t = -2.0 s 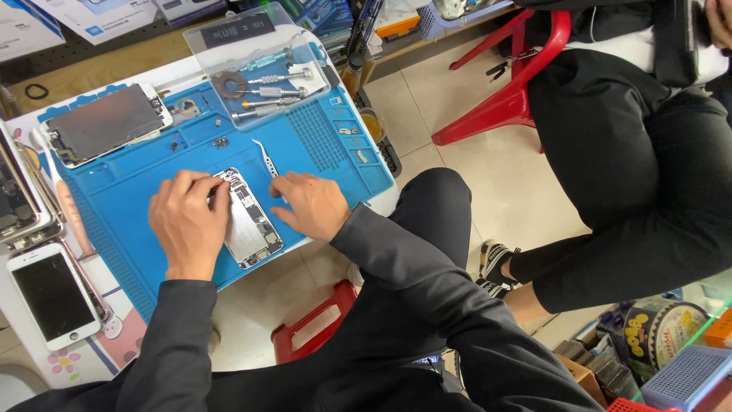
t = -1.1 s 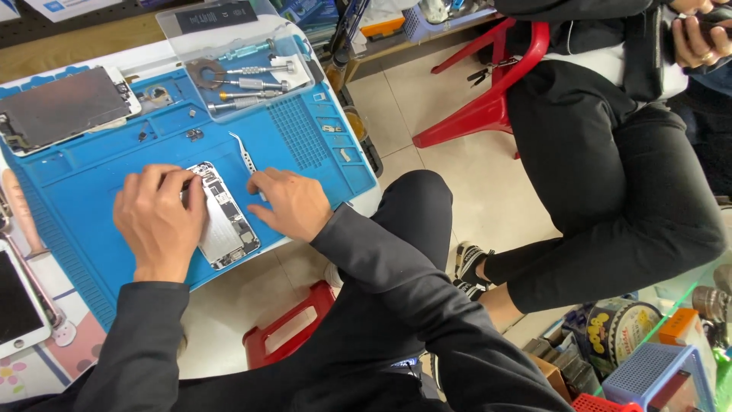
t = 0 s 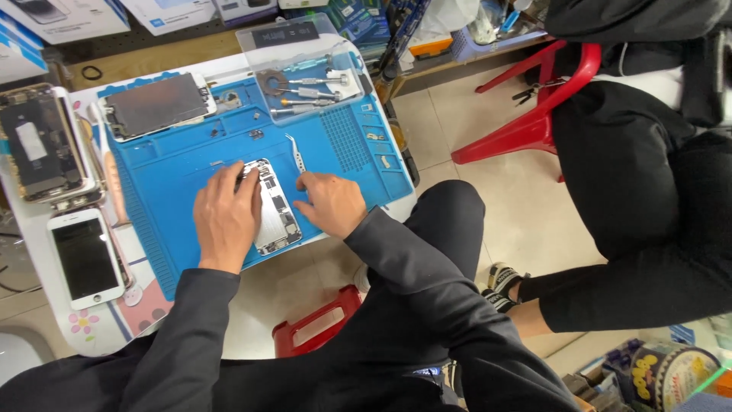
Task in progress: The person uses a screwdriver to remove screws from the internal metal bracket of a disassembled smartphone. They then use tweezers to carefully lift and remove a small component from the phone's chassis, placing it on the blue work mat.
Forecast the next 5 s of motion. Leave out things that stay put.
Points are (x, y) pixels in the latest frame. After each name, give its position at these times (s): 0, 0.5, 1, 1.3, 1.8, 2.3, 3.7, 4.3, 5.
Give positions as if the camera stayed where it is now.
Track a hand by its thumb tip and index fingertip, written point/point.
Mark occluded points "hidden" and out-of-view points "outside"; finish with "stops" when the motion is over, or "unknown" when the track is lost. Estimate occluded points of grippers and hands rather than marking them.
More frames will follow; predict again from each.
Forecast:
right hand: (298, 203)/(302, 188) (298, 204)/(301, 188) (298, 204)/(300, 189) (297, 202)/(300, 187) (297, 204)/(298, 188) (299, 214)/(301, 195) (489, 106)/(439, 67) (302, 204)/(308, 187) (421, 107)/(406, 79)

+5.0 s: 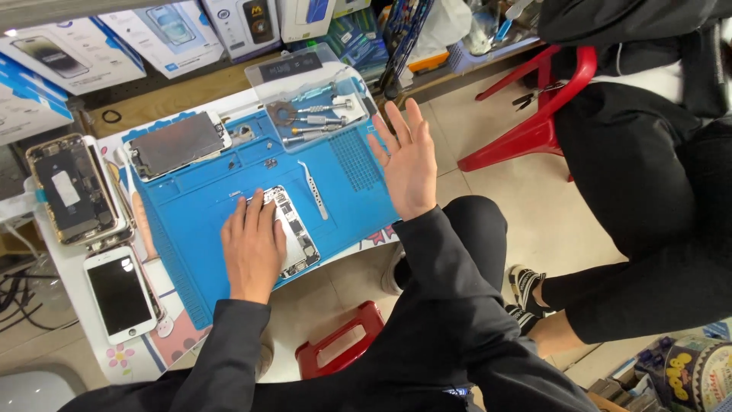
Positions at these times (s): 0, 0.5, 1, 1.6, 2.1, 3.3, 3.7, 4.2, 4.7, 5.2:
right hand: (423, 126)/(406, 100) (330, 236)/(320, 205) (325, 239)/(317, 209) (395, 129)/(390, 109) (314, 216)/(308, 190) (322, 217)/(310, 213) (316, 223)/(307, 216) (313, 230)/(307, 215) (311, 212)/(312, 209) (304, 200)/(304, 174)

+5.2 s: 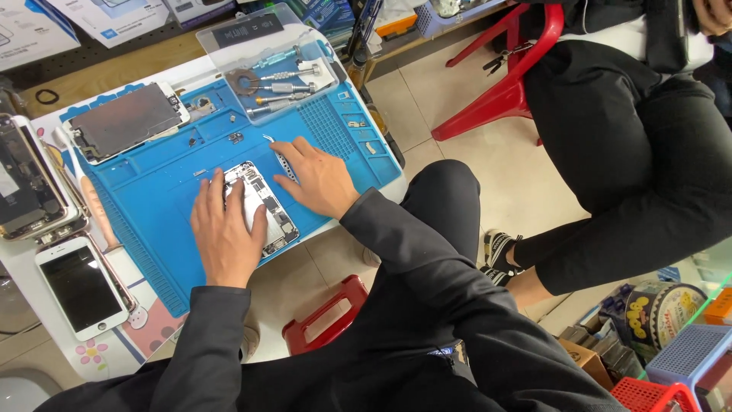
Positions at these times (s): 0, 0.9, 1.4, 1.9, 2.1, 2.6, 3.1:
curved metal tweezers: (285, 164) (276, 154) (279, 163) (287, 160) (276, 171) (267, 178) (266, 180)
left hand: (262, 205)/(240, 184) (262, 207)/(240, 182) (247, 214)/(220, 186) (247, 204)/(230, 184) stops
right hand: (276, 177)/(273, 149) (264, 149)/(253, 144) (277, 148)/(255, 146) (258, 165)/(253, 155) (253, 178)/(252, 176) (245, 181)/(244, 181) (246, 181)/(244, 182)

